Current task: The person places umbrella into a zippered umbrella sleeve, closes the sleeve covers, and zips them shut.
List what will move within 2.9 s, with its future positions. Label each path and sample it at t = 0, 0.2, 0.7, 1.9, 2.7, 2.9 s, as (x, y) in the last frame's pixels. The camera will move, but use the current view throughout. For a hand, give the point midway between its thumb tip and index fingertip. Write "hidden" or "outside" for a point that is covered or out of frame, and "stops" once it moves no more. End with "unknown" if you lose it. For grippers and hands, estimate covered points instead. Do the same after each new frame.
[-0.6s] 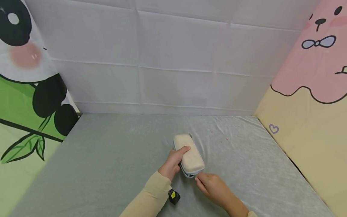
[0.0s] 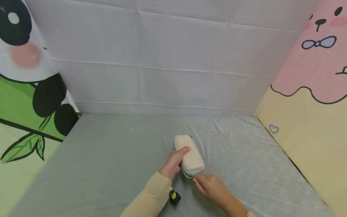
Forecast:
cream zippered umbrella case: (189, 156) (190, 156) (190, 156) (189, 157) (185, 161) (185, 162)
left hand: (181, 149) (183, 149) (182, 150) (181, 150) (173, 158) (173, 157)
right hand: (189, 182) (189, 182) (188, 182) (189, 181) (198, 182) (198, 181)

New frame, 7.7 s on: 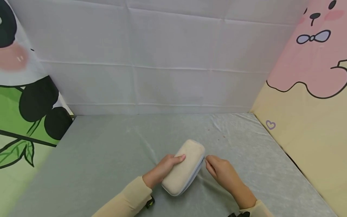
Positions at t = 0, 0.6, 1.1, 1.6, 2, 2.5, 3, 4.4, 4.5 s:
right hand: (201, 162) (200, 160) (200, 161) (201, 163) (200, 165) (201, 167) (198, 168) (196, 172) (196, 173)

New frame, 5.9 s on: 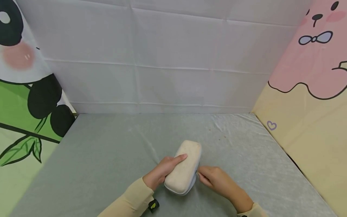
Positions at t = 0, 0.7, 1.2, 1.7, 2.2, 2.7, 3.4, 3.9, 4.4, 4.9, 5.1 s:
cream zippered umbrella case: (184, 168) (184, 168) (184, 167) (184, 166) (184, 167) (183, 165) (182, 159) stops
left hand: (180, 159) (181, 159) (181, 158) (180, 158) (180, 157) (179, 157) (177, 153) stops

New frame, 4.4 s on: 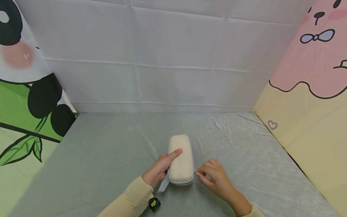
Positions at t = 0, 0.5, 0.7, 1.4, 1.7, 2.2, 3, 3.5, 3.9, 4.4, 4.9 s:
right hand: (191, 174) (190, 176) (190, 177) (190, 179) (190, 180) (189, 182) (187, 184) (187, 185) (185, 185) stops

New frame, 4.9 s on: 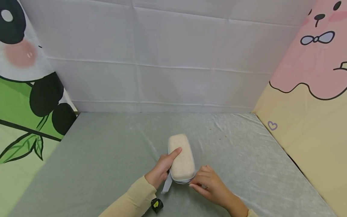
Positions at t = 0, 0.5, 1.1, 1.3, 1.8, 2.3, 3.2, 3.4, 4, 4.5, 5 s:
right hand: (185, 185) (183, 186) (184, 185) (184, 185) (182, 185) (181, 185) (179, 183) (179, 182) (179, 181) stops

